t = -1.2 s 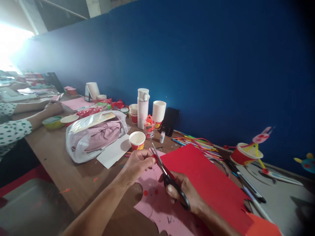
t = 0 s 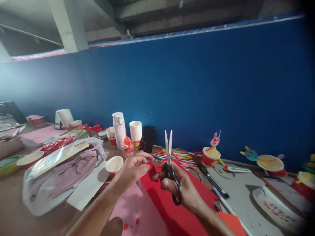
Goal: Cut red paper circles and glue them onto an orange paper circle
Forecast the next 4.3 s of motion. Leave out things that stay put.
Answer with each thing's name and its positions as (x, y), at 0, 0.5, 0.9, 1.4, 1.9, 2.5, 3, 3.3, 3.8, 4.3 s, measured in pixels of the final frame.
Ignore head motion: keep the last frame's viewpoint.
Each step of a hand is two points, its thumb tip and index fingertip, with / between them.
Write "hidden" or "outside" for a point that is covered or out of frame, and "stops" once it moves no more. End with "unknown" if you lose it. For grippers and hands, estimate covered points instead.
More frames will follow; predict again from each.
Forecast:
black-handled scissors: (169, 164) (158, 179) (157, 179) (158, 178) stops
small red paper strip: (152, 171) (139, 159) (144, 165) (148, 169) (147, 170) (147, 170) (146, 171) (147, 170) (150, 167) (147, 168)
left hand: (150, 165)/(150, 172) (136, 149)/(137, 154) (141, 156)/(142, 161) (147, 162)/(141, 168) (147, 164)/(147, 168) (147, 166)/(147, 170) (147, 165)/(144, 170) (148, 164)/(146, 169) (153, 161)/(154, 166) (150, 165)/(148, 169)
right hand: (163, 181)/(161, 170) (159, 192)/(156, 193) (158, 193)/(154, 192) (158, 193)/(153, 190) (158, 194)/(153, 190) (157, 196)/(153, 189) (156, 197)/(153, 190) (157, 195)/(153, 188) (157, 191)/(153, 184) (156, 196)/(152, 187)

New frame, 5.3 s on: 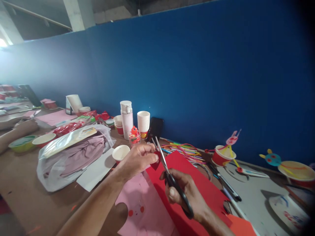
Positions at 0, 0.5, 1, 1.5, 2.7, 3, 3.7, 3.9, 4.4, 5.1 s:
black-handled scissors: (168, 173) (167, 175) (168, 172) (167, 174) (167, 175) (167, 175) (169, 175) (169, 175) (178, 164) (184, 157)
small red paper strip: (156, 162) (153, 164) (154, 162) (155, 159) (155, 158) (155, 158) (151, 162) (151, 162) (148, 167) (159, 172)
left hand: (159, 157)/(155, 164) (156, 161)/(153, 165) (159, 157)/(156, 164) (157, 160)/(149, 164) (156, 160)/(158, 161) (155, 160)/(158, 162) (155, 160)/(153, 164) (156, 160)/(155, 165) (157, 160)/(156, 165) (167, 174)/(165, 181)
right hand: (166, 192)/(161, 181) (164, 194)/(161, 184) (166, 190)/(162, 181) (165, 195)/(161, 184) (165, 194)/(161, 185) (165, 194)/(161, 185) (167, 189)/(164, 185) (168, 190)/(167, 188) (178, 175)/(171, 173) (174, 175)/(175, 160)

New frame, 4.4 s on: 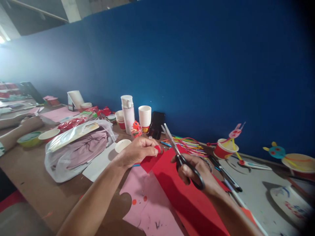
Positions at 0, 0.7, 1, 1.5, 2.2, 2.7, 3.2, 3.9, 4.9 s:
black-handled scissors: (179, 156) (186, 149) (191, 149) (188, 148) (169, 160) (170, 161) (170, 160) (171, 160) (174, 159)
small red paper strip: (150, 160) (163, 165) (156, 180) stops
small red paper circle: hidden (171, 161) (175, 159) (175, 155) (161, 146) (162, 148) stops
left hand: (158, 153)/(157, 157) (168, 166)/(167, 172) (174, 160)/(173, 166) (173, 153)/(173, 159) (161, 147)/(161, 148) (162, 148)/(163, 149) (163, 148)/(163, 149) stops
right hand: (179, 166)/(173, 165) (175, 166)/(176, 152) (179, 160)/(181, 151) (179, 158)/(178, 152) (168, 173)/(164, 167) (168, 172)/(163, 166) (169, 172)/(163, 165) (170, 172)/(165, 168) (173, 173)/(169, 167)

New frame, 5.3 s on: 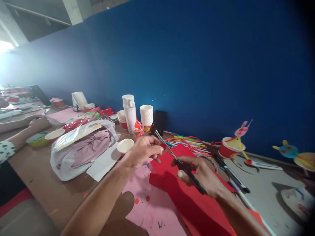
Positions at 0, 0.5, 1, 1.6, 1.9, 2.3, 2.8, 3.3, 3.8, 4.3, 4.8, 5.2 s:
black-handled scissors: (177, 160) (188, 144) (186, 147) (182, 150) (172, 153) (172, 154) (176, 153) (175, 153) (181, 148) (170, 157) (164, 161) (166, 158)
small red paper strip: (157, 180) (157, 180) (157, 180) (157, 180) (157, 180) (157, 180) (157, 180) (157, 180) (146, 157) (158, 166) (153, 169) (145, 166)
small red paper circle: (164, 149) (167, 148) (174, 155) (168, 160) (148, 168) (140, 181) (141, 181) (141, 182) stops
left hand: (164, 149)/(162, 148) (168, 148)/(170, 153) (172, 158)/(174, 161) (166, 160)/(165, 162) (148, 168)/(148, 169) (140, 180)/(143, 182) (140, 180)/(147, 182) (158, 176)/(164, 173) (145, 166)/(150, 164) (150, 179)/(156, 178) (157, 178)/(158, 174) (150, 173)/(152, 174)
right hand: (175, 174)/(174, 169) (185, 152)/(181, 147) (175, 160)/(179, 146) (173, 164)/(175, 149) (171, 162)/(170, 154) (170, 162)/(170, 156) (173, 159)/(174, 153) (173, 160)/(173, 154) (178, 153)/(174, 152) (161, 173)/(163, 161) (161, 179)/(160, 163) (161, 170)/(161, 164)

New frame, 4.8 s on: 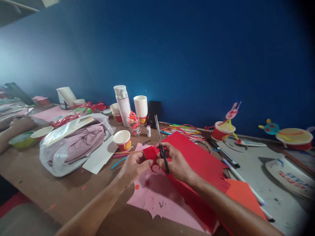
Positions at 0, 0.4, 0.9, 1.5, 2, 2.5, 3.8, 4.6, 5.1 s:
black-handled scissors: (161, 146) (163, 142) (150, 161) stops
small red paper strip: (151, 155) (142, 152) (124, 143) (130, 146) (132, 149) stops
left hand: (155, 161)/(156, 159) (148, 157)/(150, 158) (130, 143)/(131, 144) (137, 149)/(139, 152) (142, 151)/(143, 155) (142, 150)/(143, 156) (141, 152)/(142, 157) (141, 154)/(143, 159) (141, 155)/(143, 160)
right hand: (158, 162)/(157, 148) (158, 154)/(158, 149) (150, 172)/(149, 169) (148, 176)/(147, 170) (150, 173)/(147, 169) (151, 174)/(148, 170) (150, 177)/(149, 172) stops

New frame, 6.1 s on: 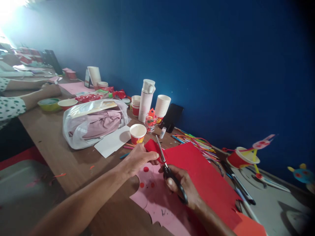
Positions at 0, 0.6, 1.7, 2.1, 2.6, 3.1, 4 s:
left hand: (159, 156)/(160, 160) (163, 153)/(164, 159) (162, 153)/(164, 158) (162, 153)/(164, 158) (161, 153)/(163, 157) (160, 154)/(162, 158) (163, 151)/(164, 156)
right hand: (166, 182)/(160, 175) (168, 178)/(162, 173) (169, 180)/(161, 174) (168, 182)/(161, 175) (168, 180)/(161, 174) (167, 182)/(162, 175) (168, 175)/(163, 172)

